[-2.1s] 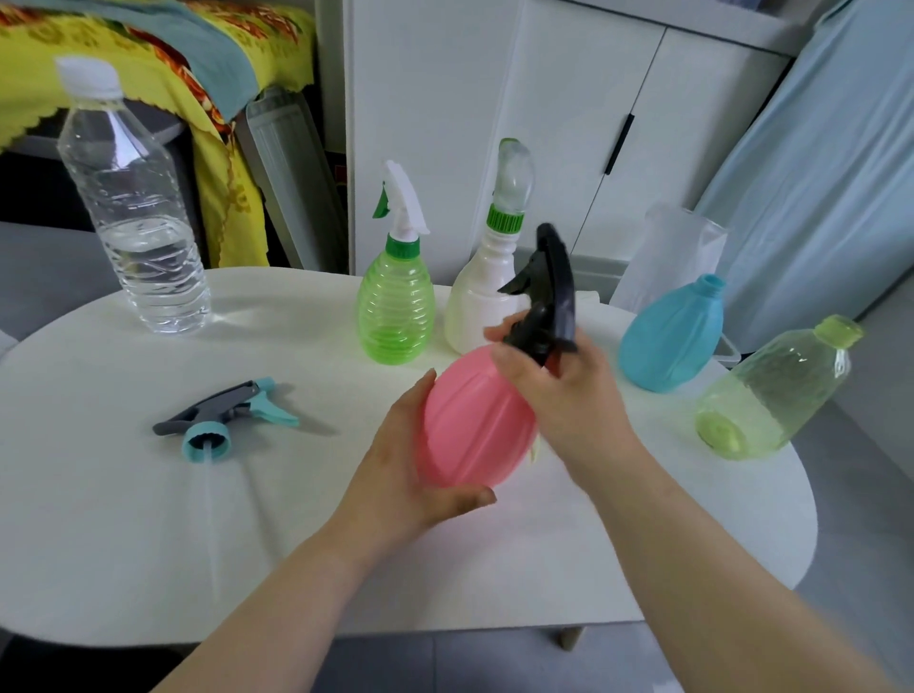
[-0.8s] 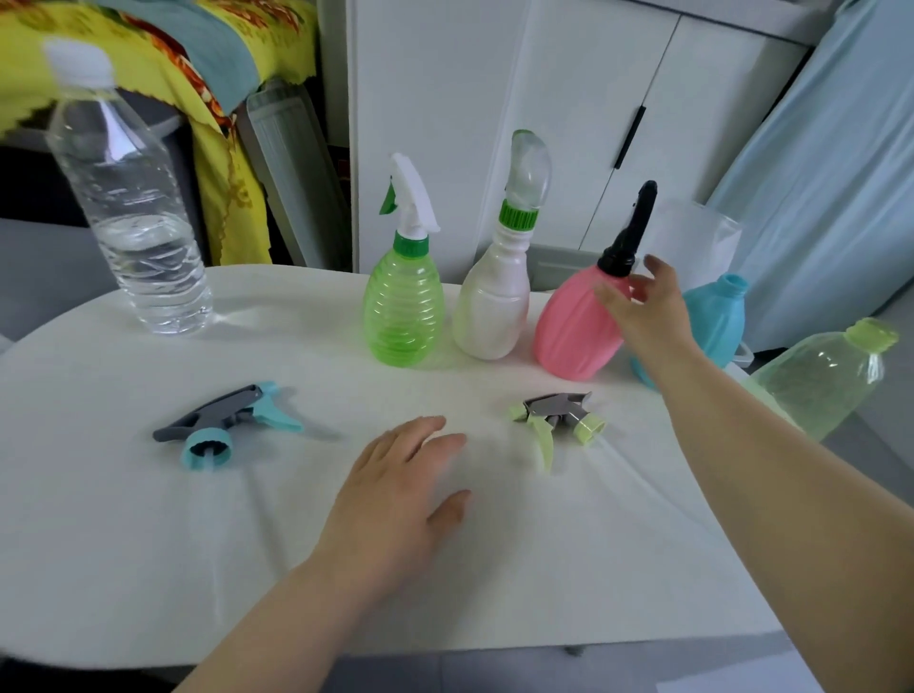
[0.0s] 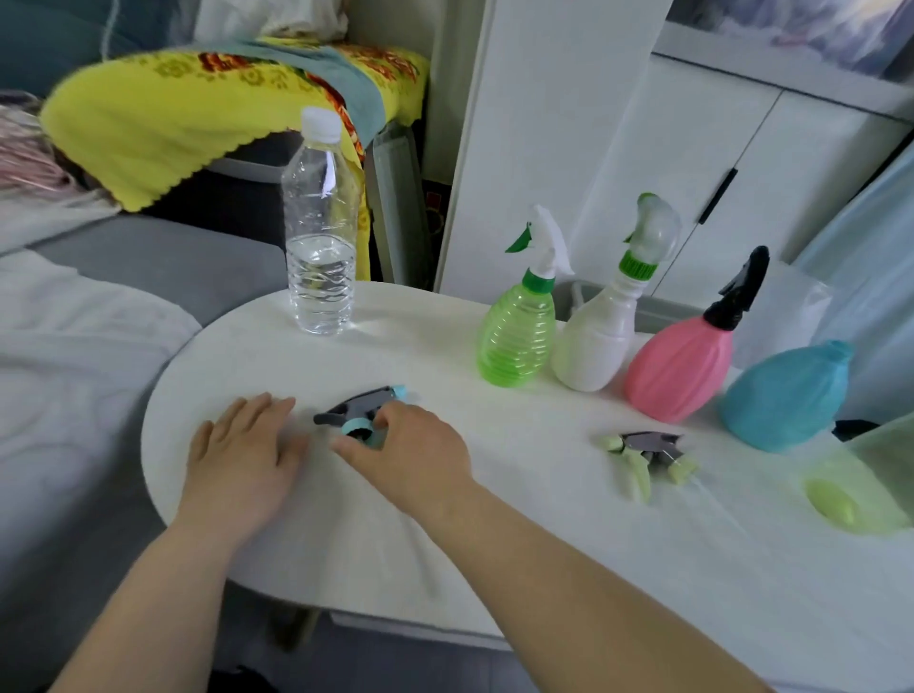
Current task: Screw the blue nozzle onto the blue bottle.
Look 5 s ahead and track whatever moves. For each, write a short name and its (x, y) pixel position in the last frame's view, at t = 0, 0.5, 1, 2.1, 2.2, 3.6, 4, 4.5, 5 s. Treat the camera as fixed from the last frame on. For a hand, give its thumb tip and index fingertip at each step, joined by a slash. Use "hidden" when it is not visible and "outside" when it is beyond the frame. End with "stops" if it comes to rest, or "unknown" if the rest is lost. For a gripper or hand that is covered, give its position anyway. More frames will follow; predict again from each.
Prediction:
blue and gray spray nozzle: (363, 409) (393, 386) (760, 415) outside outside outside (698, 337) (640, 355) (654, 368)
blue plastic bottle: (785, 396) (785, 396) (785, 396) (792, 402) (794, 404) (575, 476) (574, 470) (570, 461) (572, 461)
left hand: (295, 427)/(288, 382) (303, 418)/(313, 390) (520, 454)/(562, 455) (862, 366)/(856, 368) (866, 365)/(857, 363) (634, 545)/(585, 426) (620, 531)/(579, 420) (596, 519)/(558, 420) (602, 517)/(565, 419)
right hand: (327, 434)/(374, 439) (382, 405)/(394, 407) (758, 451)/(750, 445) outside outside (879, 301)/(911, 280) (665, 392)/(686, 362) (613, 415)/(624, 380) (624, 419)/(619, 382)

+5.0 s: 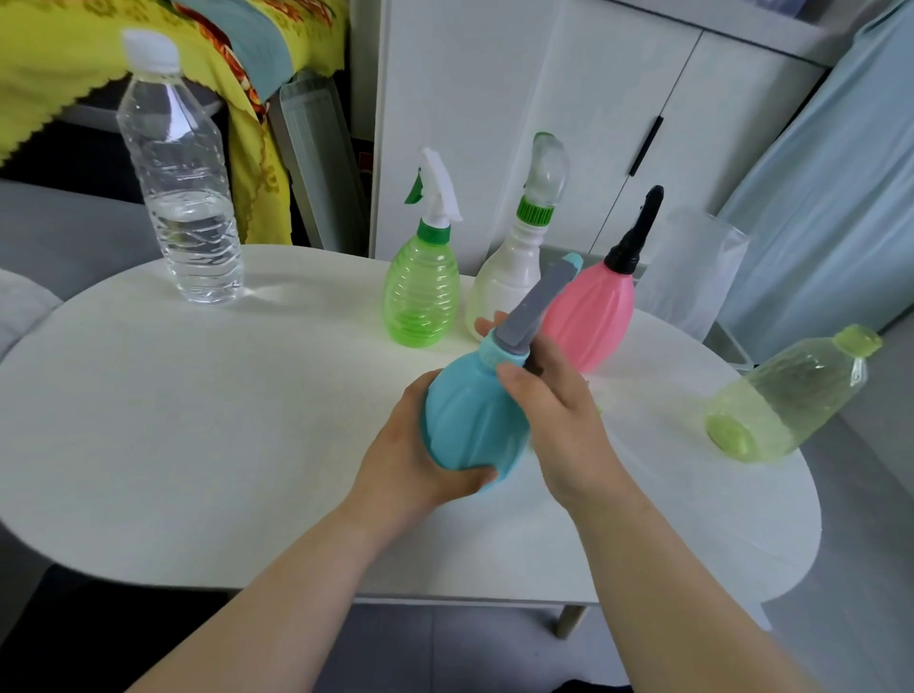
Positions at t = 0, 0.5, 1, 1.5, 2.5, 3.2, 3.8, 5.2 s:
blue and gray spray nozzle: (528, 312) (536, 312) (528, 309) (502, 309) (512, 294) (530, 302) (533, 300) (521, 294)
right hand: (492, 365)/(484, 326) (484, 355)/(477, 336) (465, 344)/(479, 313) (465, 342)/(492, 316) (463, 340)/(471, 360) (466, 338)/(494, 331) (481, 347)/(477, 330) (492, 348)/(492, 301)

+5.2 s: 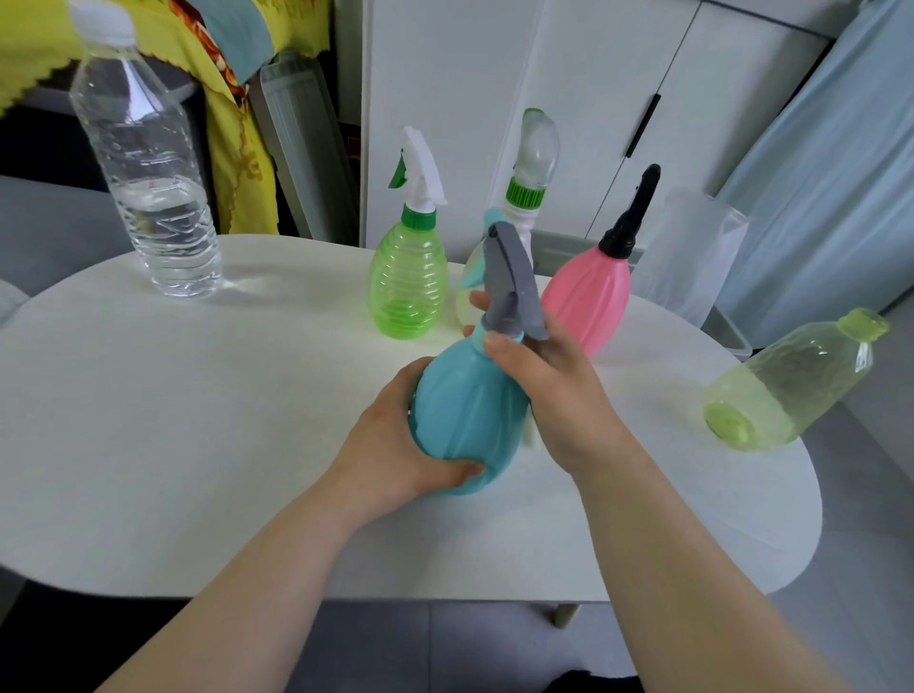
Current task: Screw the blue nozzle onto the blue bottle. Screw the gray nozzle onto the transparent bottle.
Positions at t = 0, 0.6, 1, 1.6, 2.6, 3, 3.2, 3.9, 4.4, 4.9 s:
blue and gray spray nozzle: (507, 281) (537, 296) (553, 302) (547, 311) (733, 243) stops
blue plastic bottle: (468, 416) (467, 412) (469, 412) (465, 410) (659, 333) (659, 330) (660, 330) (678, 326) stops
gray and pale green spray nozzle: (580, 391) (580, 391) (580, 391) (580, 391) (580, 391) (580, 391) (580, 391) (568, 393) (733, 413) outside
left hand: (480, 471)/(458, 367) (492, 485)/(454, 355) (488, 471)/(462, 374) (500, 463)/(446, 365) (478, 444)/(477, 396) (478, 445)/(476, 399) (479, 445)/(477, 398) (481, 442)/(477, 396) (479, 442)/(477, 404) (684, 422)/(690, 394)
right hand: (477, 339)/(477, 290) (455, 355)/(466, 356) (468, 331)/(470, 343) (460, 323)/(469, 333) (693, 272)/(699, 251) (696, 272)/(704, 255) (700, 280)/(731, 259) (555, 386)/(569, 383) (614, 396)/(612, 399) outside

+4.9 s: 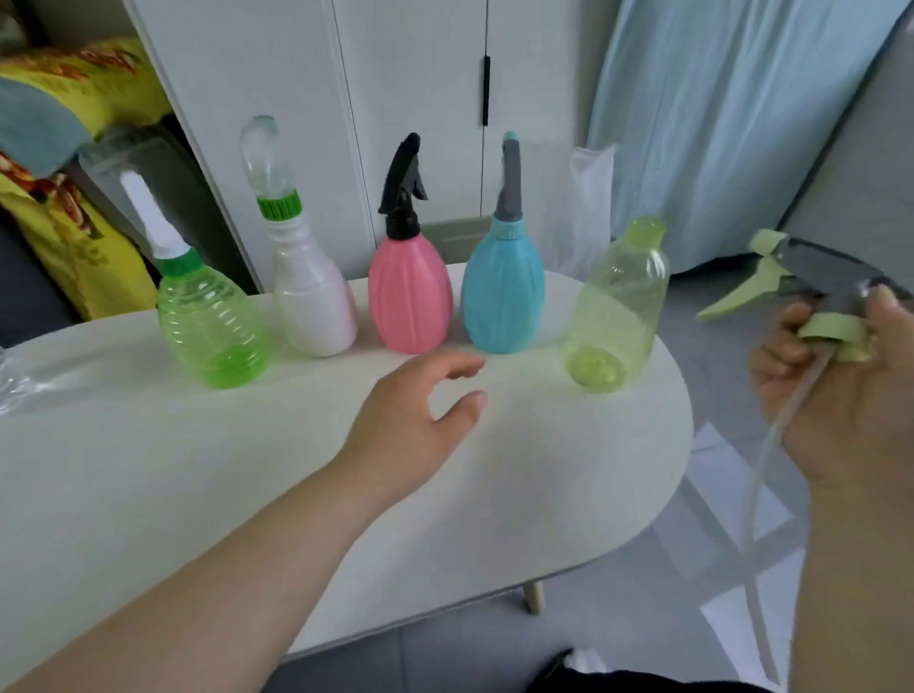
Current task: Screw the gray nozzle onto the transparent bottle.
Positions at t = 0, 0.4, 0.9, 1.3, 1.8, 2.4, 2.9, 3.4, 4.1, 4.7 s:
gray and pale green spray nozzle: (825, 281) (848, 327) (821, 319) (756, 325) hidden hidden hidden hidden hidden hidden
transparent yellow-green bottle: (617, 310) (623, 307) (620, 304) (444, 383) (252, 463) (282, 446) stops
left hand: (482, 390)/(488, 358) (643, 317)/(578, 248) (651, 330)/(593, 271) (492, 427)/(445, 321) (314, 493)/(246, 385) (321, 520)/(266, 420) (318, 518)/(269, 414) (321, 514)/(269, 413) (330, 509)/(265, 412) (353, 475)/(261, 381)
right hand: (868, 277)/(827, 292) (795, 338)/(797, 337) (788, 326)/(765, 329) (727, 319)/(698, 324) (647, 70)/(615, 80) (377, 49)/(348, 42) (201, 345)/(202, 339) (193, 362)/(205, 359) (219, 360)/(195, 333) (223, 367)/(219, 343)

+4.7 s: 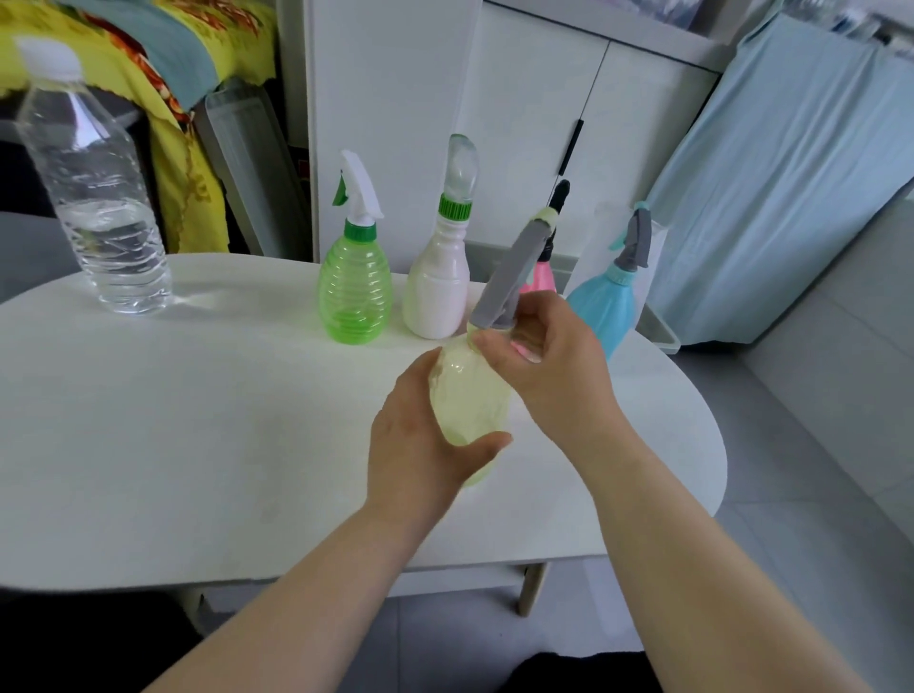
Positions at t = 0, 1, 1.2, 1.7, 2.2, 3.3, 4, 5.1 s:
gray and pale green spray nozzle: (510, 276) (524, 273) (529, 270) (541, 275) (533, 269) (503, 272) (533, 274) (541, 279)
transparent yellow-green bottle: (468, 399) (494, 401) (492, 405) (489, 403) (491, 403) (492, 400) (496, 400) (509, 408)
left hand: (507, 437)/(443, 347) (537, 408)/(478, 340) (526, 419)/(487, 339) (521, 419)/(492, 338) (522, 422)/(499, 341) (519, 421)/(496, 336) (529, 419)/(485, 333) (545, 428)/(508, 347)
right hand: (467, 330)/(494, 313) (491, 331)/(520, 316) (488, 323)/(522, 310) (499, 333)/(509, 329) (477, 338)/(500, 293) (485, 323)/(488, 296) (487, 330)/(538, 325) (528, 334)/(533, 320)

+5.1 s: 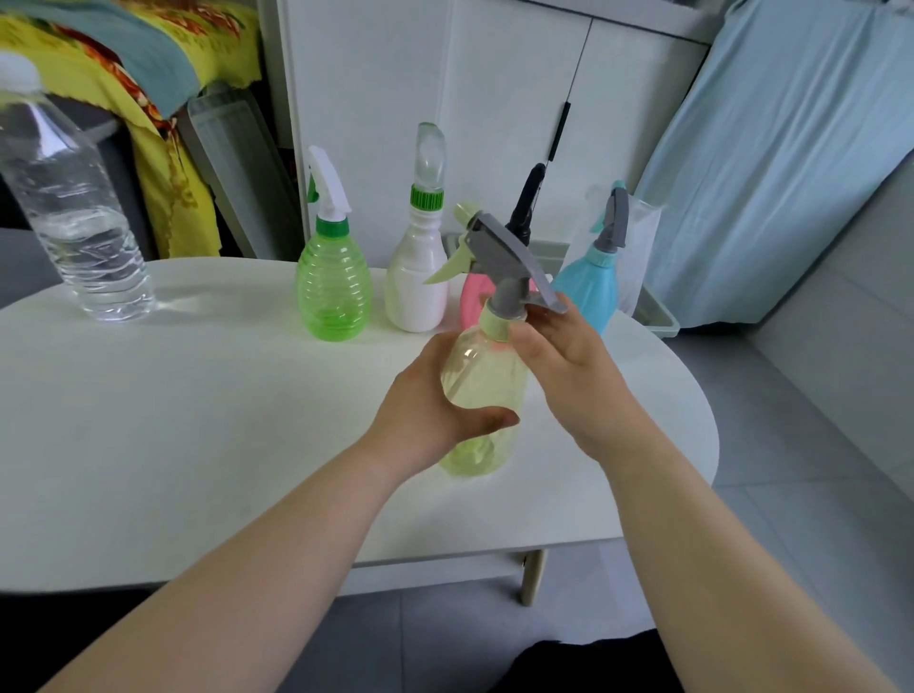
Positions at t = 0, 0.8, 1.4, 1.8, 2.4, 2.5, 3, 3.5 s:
gray and pale green spray nozzle: (501, 263) (507, 263) (505, 259) (541, 263) (564, 231) (542, 227) (719, 236) (728, 230)
transparent yellow-green bottle: (483, 396) (483, 395) (483, 393) (485, 406) (486, 386) (489, 378) (625, 355) (665, 330)
left hand: (519, 415)/(480, 335) (518, 415)/(483, 330) (508, 433)/(475, 332) (493, 468)/(458, 383) (500, 450)/(454, 362) (508, 446)/(460, 362) (451, 419)/(420, 364) (450, 419)/(426, 372)
right hand: (492, 320)/(494, 305) (478, 322)/(515, 305) (475, 316)/(487, 295) (476, 329)/(481, 325) (496, 278)/(498, 292) (475, 289)/(501, 269) (628, 295)/(665, 291) (662, 277)/(694, 271)

